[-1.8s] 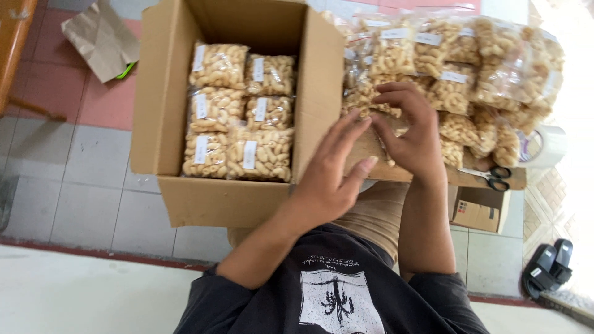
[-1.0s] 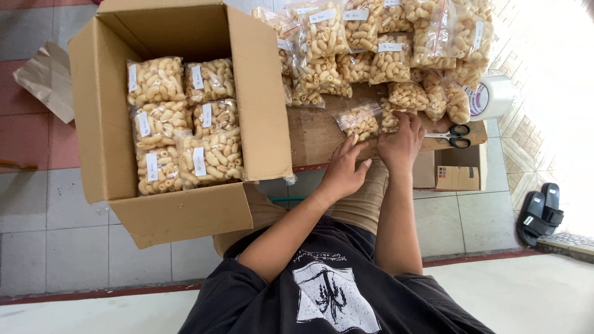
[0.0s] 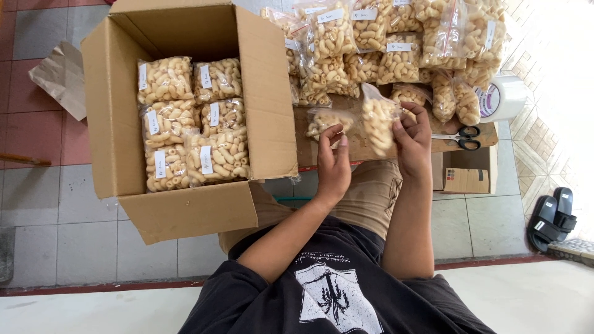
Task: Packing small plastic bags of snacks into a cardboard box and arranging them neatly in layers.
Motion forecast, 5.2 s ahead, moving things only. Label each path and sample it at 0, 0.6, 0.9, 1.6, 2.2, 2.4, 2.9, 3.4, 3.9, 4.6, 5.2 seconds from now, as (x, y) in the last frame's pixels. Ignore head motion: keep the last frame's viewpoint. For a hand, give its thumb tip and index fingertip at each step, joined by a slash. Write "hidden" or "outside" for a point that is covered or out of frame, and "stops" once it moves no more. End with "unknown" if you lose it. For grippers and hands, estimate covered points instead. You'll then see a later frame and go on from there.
labelled clear bag of macaroni snacks: (380, 122) (355, 151) (359, 141) (355, 148) (361, 145) (363, 150) (354, 154) (363, 145) (362, 142) (356, 139) (353, 137)
left hand: (342, 140)/(340, 128) (360, 148)/(348, 140) (356, 145)/(349, 142) (358, 144)/(356, 138) (367, 158)/(352, 131) (371, 163)/(342, 125) (364, 152)/(343, 129) (365, 155)/(346, 122) (365, 154)/(350, 129) (354, 140)/(342, 120) (354, 142)/(339, 119)
right hand: (397, 122)/(405, 107) (380, 145)/(364, 138) (370, 138)/(371, 138) (363, 145)/(373, 135) (399, 127)/(425, 113) (378, 149)/(375, 137) (372, 158)/(374, 123) (371, 149)/(391, 115) (388, 118)/(384, 114) (388, 118)/(375, 133) (389, 118)/(375, 137)

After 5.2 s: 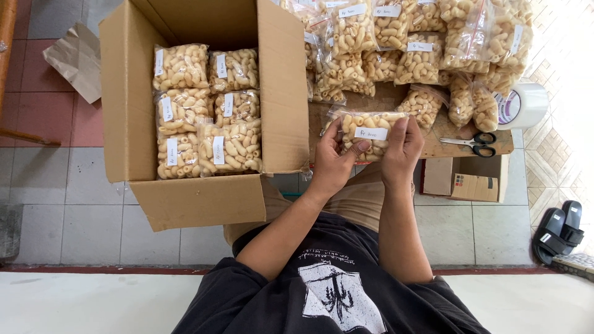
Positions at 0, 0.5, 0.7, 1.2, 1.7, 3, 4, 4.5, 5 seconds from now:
labelled clear bag of macaroni snacks: (371, 135) (372, 135) (366, 133) (346, 114) (222, 71) (226, 102) (226, 101) (235, 102) (235, 102)
left hand: (369, 141)/(355, 116) (371, 142)/(357, 123) (366, 139)/(349, 119) (339, 157)/(306, 109) (240, 133)/(179, 77) (227, 130)/(213, 107) (246, 146)/(217, 104) (258, 130)/(218, 77) (407, 157)/(392, 117)
right hand: (408, 119)/(391, 137) (408, 121)/(391, 135) (387, 126)/(381, 121) (367, 92)/(363, 88) (215, 45)/(222, 43) (229, 118)/(216, 91) (225, 108)/(213, 88) (228, 91)/(230, 79) (400, 109)/(415, 102)

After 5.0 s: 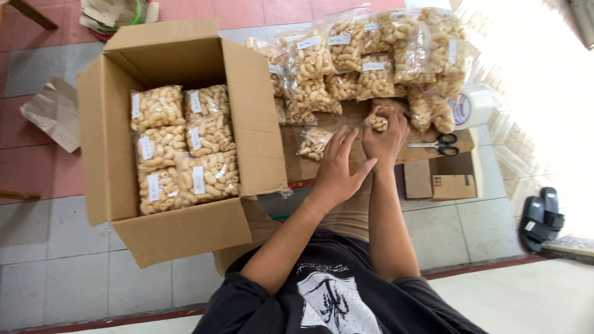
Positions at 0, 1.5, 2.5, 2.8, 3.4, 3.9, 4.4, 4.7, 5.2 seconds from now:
labelled clear bag of macaroni snacks: (382, 119) (349, 144) (346, 148) (350, 150) (341, 160) (344, 165) (350, 148) (349, 147) (346, 146)
left hand: (375, 165)/(357, 131) (346, 155)/(340, 148) (333, 148)/(332, 147) (336, 149)/(334, 152) (339, 149)/(313, 129) (335, 148)/(325, 144) (346, 153)/(330, 140) (344, 150)/(331, 135) (338, 149)/(330, 136)
right hand: (365, 123)/(376, 116) (351, 148)/(350, 147) (359, 150)/(361, 148) (353, 153)/(358, 145) (334, 156)/(333, 143) (340, 177)/(345, 148) (359, 139)/(367, 115) (370, 129)/(368, 117) (375, 121)/(362, 146)

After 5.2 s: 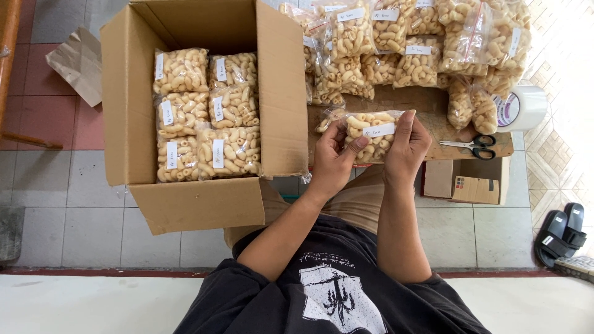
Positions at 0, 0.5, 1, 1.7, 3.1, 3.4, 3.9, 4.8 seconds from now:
labelled clear bag of macaroni snacks: (373, 135) (365, 133) (367, 132) (354, 127) (226, 68) stops
left hand: (368, 138)/(361, 123) (354, 133)/(349, 116) (369, 142)/(354, 118) (358, 140)/(337, 113) (243, 132)/(240, 109) (249, 131)/(239, 97) (248, 130)/(243, 101) (249, 123)/(232, 90)
right hand: (414, 112)/(394, 138) (396, 120)/(384, 129) (372, 134)/(381, 120) (372, 113)/(367, 108) (213, 51)/(216, 46) (195, 40)/(213, 41) (214, 53)/(219, 48) (211, 51)/(215, 44)

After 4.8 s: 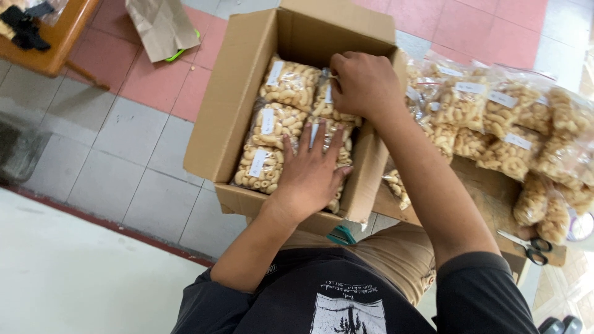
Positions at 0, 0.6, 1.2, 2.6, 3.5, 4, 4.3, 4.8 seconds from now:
labelled clear bag of macaroni snacks: (465, 103) (465, 103) (470, 110) (466, 225) (455, 216) (464, 220) (477, 230) (454, 235)
left hand: (350, 165)/(341, 126) (408, 179)/(398, 137) (514, 250)/(499, 206) (476, 230)/(475, 232) (462, 222)/(461, 216) (473, 235)/(456, 200) (474, 242)/(460, 192) (474, 237)/(465, 197)
right hand: (336, 83)/(341, 76) (374, 63)/(379, 71) (472, 120)/(491, 119) (471, 228)/(477, 227) (483, 225)/(493, 222) (532, 233)/(575, 235) (503, 247)/(491, 241) (464, 255)/(481, 221)

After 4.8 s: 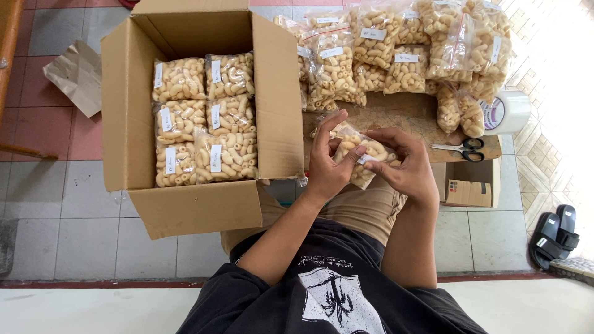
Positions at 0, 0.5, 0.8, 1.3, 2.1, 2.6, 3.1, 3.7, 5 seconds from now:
labelled clear bag of macaroni snacks: (363, 156) (355, 152) (354, 146) (365, 141) (367, 139) (365, 140) (365, 135) (366, 135) (355, 131)
left hand: (363, 146)/(344, 115) (356, 144)/(337, 118) (352, 138)/(331, 116) (365, 149)/(348, 124) (369, 147)/(352, 131) (354, 137)/(351, 128) (367, 141)/(349, 118) (369, 149)/(350, 121) (352, 137)/(335, 118)
right hand: (363, 166)/(369, 131) (356, 172)/(362, 134) (359, 156)/(374, 125) (369, 147)/(390, 113) (394, 126)/(381, 128) (397, 121)/(378, 122) (399, 121)/(381, 127) (387, 129)/(387, 123) (361, 134)/(375, 108)

